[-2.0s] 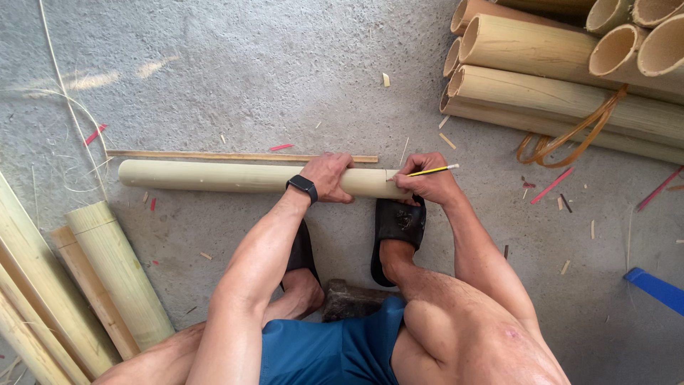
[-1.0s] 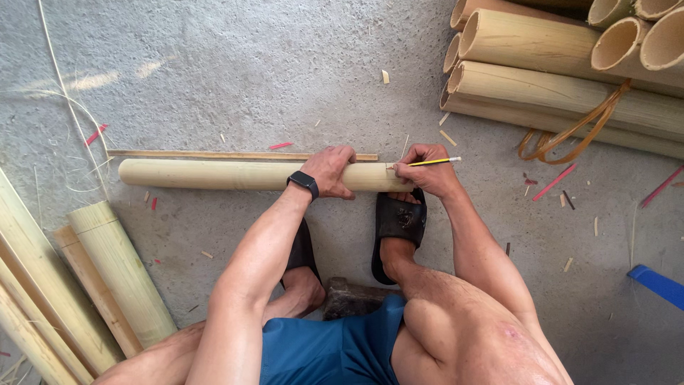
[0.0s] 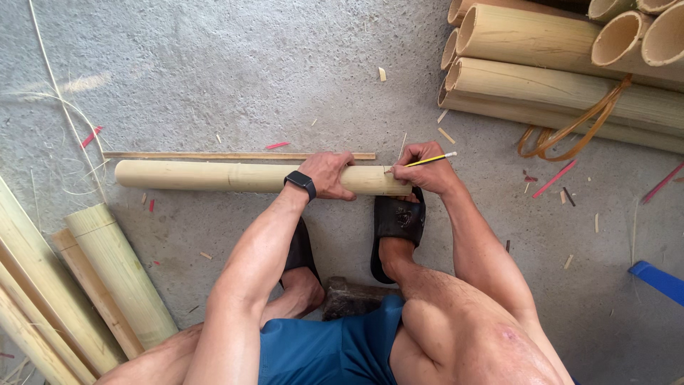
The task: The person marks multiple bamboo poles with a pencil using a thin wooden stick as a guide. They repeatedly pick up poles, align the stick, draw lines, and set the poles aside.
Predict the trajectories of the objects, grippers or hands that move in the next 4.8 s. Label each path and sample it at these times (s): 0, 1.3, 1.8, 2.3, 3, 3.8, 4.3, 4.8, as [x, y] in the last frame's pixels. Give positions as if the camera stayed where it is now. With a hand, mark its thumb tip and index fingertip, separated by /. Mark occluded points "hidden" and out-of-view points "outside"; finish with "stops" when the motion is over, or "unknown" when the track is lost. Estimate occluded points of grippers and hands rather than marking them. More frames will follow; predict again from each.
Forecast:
yellow and black pencil: [424, 161] [442, 161] [437, 158] [499, 151] [472, 140] [350, 126] [301, 143] [333, 123]
thin wooden guide stick: [240, 156] [240, 156] [240, 156] [240, 156] [240, 156] [240, 156] [260, 161] [299, 133]
pale bamboo pole: [263, 178] [248, 188] [143, 281] [173, 268] stops
split bamboo pole: [572, 95] [572, 95] [572, 95] [572, 95] [376, 106] [359, 172] [361, 173] [352, 170]
left hand: [352, 196]/[348, 165] [342, 193]/[340, 160] [164, 258]/[130, 248] [440, 102]/[462, 73] [211, 145]/[215, 120] [242, 199]/[203, 182] [221, 192]/[208, 183] [218, 180]/[207, 167]
right hand: [394, 172]/[399, 172] [410, 158]/[415, 162] [406, 153]/[411, 157] [501, 129]/[480, 128] [467, 117]/[460, 128] [346, 157]/[361, 145] [309, 156]/[315, 149] [353, 122]/[340, 115]

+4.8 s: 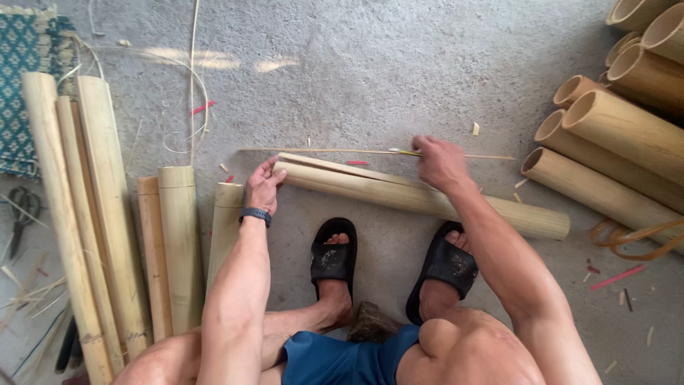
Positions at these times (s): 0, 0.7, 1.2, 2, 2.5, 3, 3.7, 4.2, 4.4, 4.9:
yellow and black pencil: [406, 152] [470, 199] [459, 189] [453, 188] [516, 214] [482, 213] [481, 214] [499, 223] [487, 224] [484, 217]
thin wooden guide stick: [376, 152] [428, 183] [408, 178] [419, 182] [336, 165] [328, 174] [328, 171] [339, 163] [332, 154] [332, 154]
split bamboo pole: [419, 197] [421, 195] [402, 190] [405, 193] [332, 168] [329, 179] [327, 179] [326, 178] [329, 174] [335, 187]
left hand: [284, 172]/[278, 158] [285, 144]/[280, 140] [265, 145]/[261, 149] [403, 212]/[417, 169] [333, 188]/[351, 157] [330, 198]/[348, 167] [330, 199]/[346, 167] [351, 175]/[346, 168] [385, 196]/[388, 167] [396, 223]/[406, 193]
right hand: [425, 156]/[415, 147] [474, 204]/[464, 192] [458, 194]/[456, 186] [453, 194]/[455, 188] [501, 195]/[482, 206] [450, 209]/[459, 214] [451, 208]/[461, 215] [463, 213]/[472, 219] [455, 214]/[462, 218] [455, 212]/[464, 217]

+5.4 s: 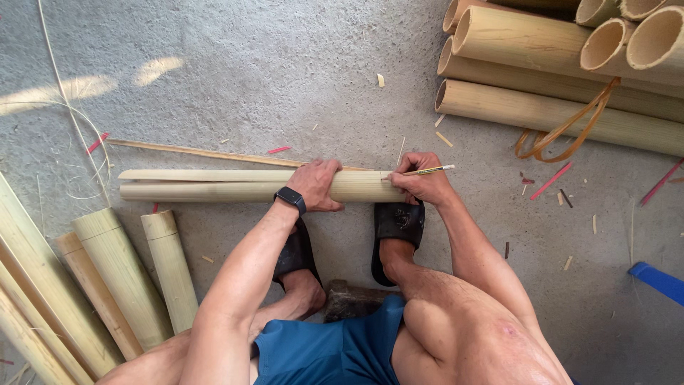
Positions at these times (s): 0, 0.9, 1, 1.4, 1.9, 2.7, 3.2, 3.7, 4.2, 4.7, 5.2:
yellow and black pencil: [421, 171] [421, 168] [422, 165] [422, 164] [423, 163] [423, 168] [423, 167] [421, 169] [374, 156] [304, 205] [448, 144]
split bamboo pole: [263, 186] [261, 190] [260, 189] [259, 184] [263, 181] [259, 175] [257, 170] [255, 167] [176, 230] [109, 350] [102, 258]
left hand: [340, 206]/[339, 166] [346, 202]/[337, 172] [344, 205]/[340, 168] [344, 203]/[341, 164] [347, 203]/[343, 163] [351, 197]/[344, 166] [351, 194]/[344, 164] [351, 194]/[343, 163] [279, 189]/[271, 153] [173, 269]/[97, 266] [172, 202]/[135, 185]
right hand: [390, 176]/[400, 180] [392, 176]/[402, 178] [392, 171]/[402, 175] [392, 173]/[401, 175] [394, 170]/[403, 173] [394, 176]/[404, 179] [394, 174]/[403, 177] [391, 178]/[401, 181] [342, 154]/[348, 156] [272, 216]/[280, 213] [437, 131]/[422, 150]

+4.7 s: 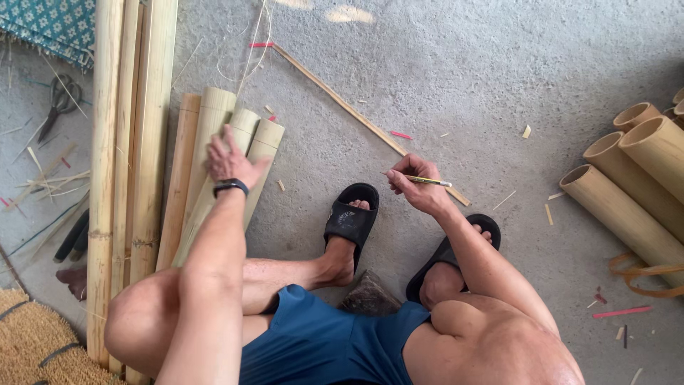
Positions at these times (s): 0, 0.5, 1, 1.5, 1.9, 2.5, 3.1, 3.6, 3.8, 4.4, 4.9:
yellow and black pencil: [421, 180] [576, 210] [627, 267] [526, 170] [449, 178] [533, 197] [588, 201] [546, 182] [544, 182] [546, 186] [560, 212]
thin wooden guide stick: [370, 125] [370, 125] [370, 125] [370, 125] [375, 113] [425, 154] [465, 136] [468, 142] [468, 142] [479, 144] [395, 126]
split bamboo pole: [217, 187] [338, 120] stops
tan bamboo pole: [631, 227] [631, 227] outside [503, 134] [488, 125] [472, 136] [500, 141] [493, 143] [490, 142] [496, 144] [407, 129]
left hand: [268, 167]/[224, 126] [297, 117]/[283, 85] [603, 184]/[587, 170] [384, 60]/[378, 55] [368, 58]/[365, 48] [354, 69]/[352, 54] [357, 69]/[346, 60] [354, 67]/[344, 63] [352, 67]/[343, 65] [487, 162]/[513, 143] [405, 153]/[430, 133]
right hand: [389, 172]/[394, 174] [575, 193]/[545, 201] [621, 251]/[594, 246] [540, 172]/[539, 168] [465, 186]/[474, 176] [540, 208]/[535, 190] [575, 203]/[585, 192] [545, 191]/[548, 175] [543, 190]/[546, 175] [545, 190]/[548, 177] [539, 191]/[524, 193]

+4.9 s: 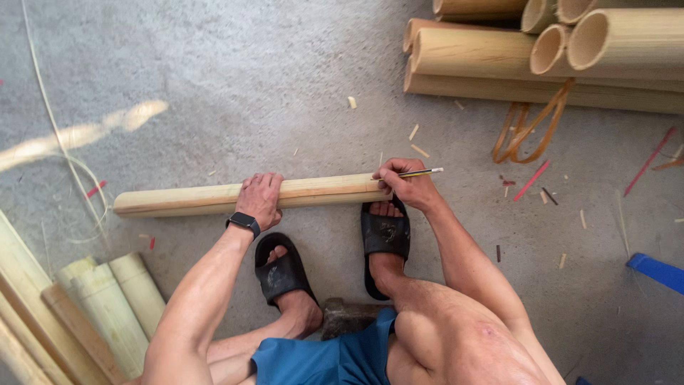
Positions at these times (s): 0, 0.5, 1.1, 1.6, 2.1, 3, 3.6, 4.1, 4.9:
yellow and black pencil: [411, 173] [401, 175] [416, 174] [402, 185] [402, 183] [403, 179] stops
thin wooden guide stick: [248, 198] [245, 205] [253, 190] [260, 175] stops
tan bamboo pole: [256, 196] [253, 200] [253, 199] [256, 214] [257, 211] [258, 213] [257, 208] [256, 204] [255, 199]
left hand: [275, 209]/[280, 181] [277, 212]/[280, 182] [298, 185]/[292, 183] [331, 220]/[327, 188] [333, 216]/[328, 189] [336, 216]/[327, 191] [335, 217]/[326, 184] [338, 215]/[326, 187] [334, 214]/[327, 181]
right hand: [385, 170]/[378, 178] [373, 184]/[380, 185] [381, 180]/[388, 182] [375, 188]/[382, 189] [375, 193]/[383, 194] [376, 192]/[383, 192] stops

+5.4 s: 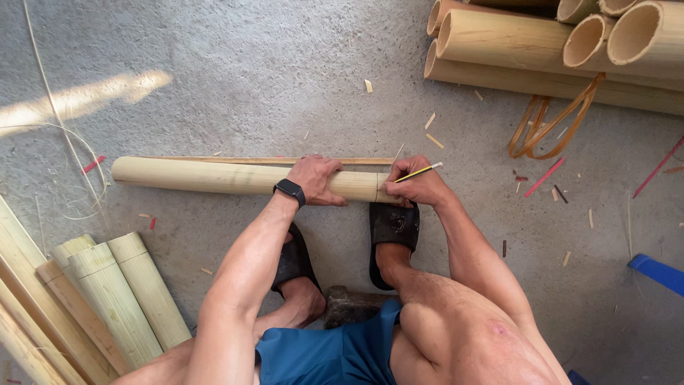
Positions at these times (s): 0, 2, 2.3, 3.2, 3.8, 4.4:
yellow and black pencil: [414, 173] hidden hidden [399, 139] [356, 146] [373, 155]
thin wooden guide stick: [260, 160] [260, 160] [260, 160] [260, 160] [271, 163] [307, 155]
pale bamboo pole: [150, 291] [150, 291] [150, 291] [150, 291] [150, 291] [199, 303]
tan bamboo pole: [259, 180] [274, 271] [274, 271] [274, 271] [274, 271] [220, 286]
cream and orange bamboo pole: hidden hidden hidden [440, 135] [364, 190] [363, 190]
left hand: [345, 203]/[338, 170] outside/[357, 360] outside/[352, 349] [292, 249]/[262, 167] [305, 203]/[315, 171] [220, 252]/[155, 236]
right hand: [386, 185]/[392, 185] outside [683, 75]/[650, 70] [376, 127]/[368, 129] [364, 163]/[366, 150] [393, 161]/[387, 153]

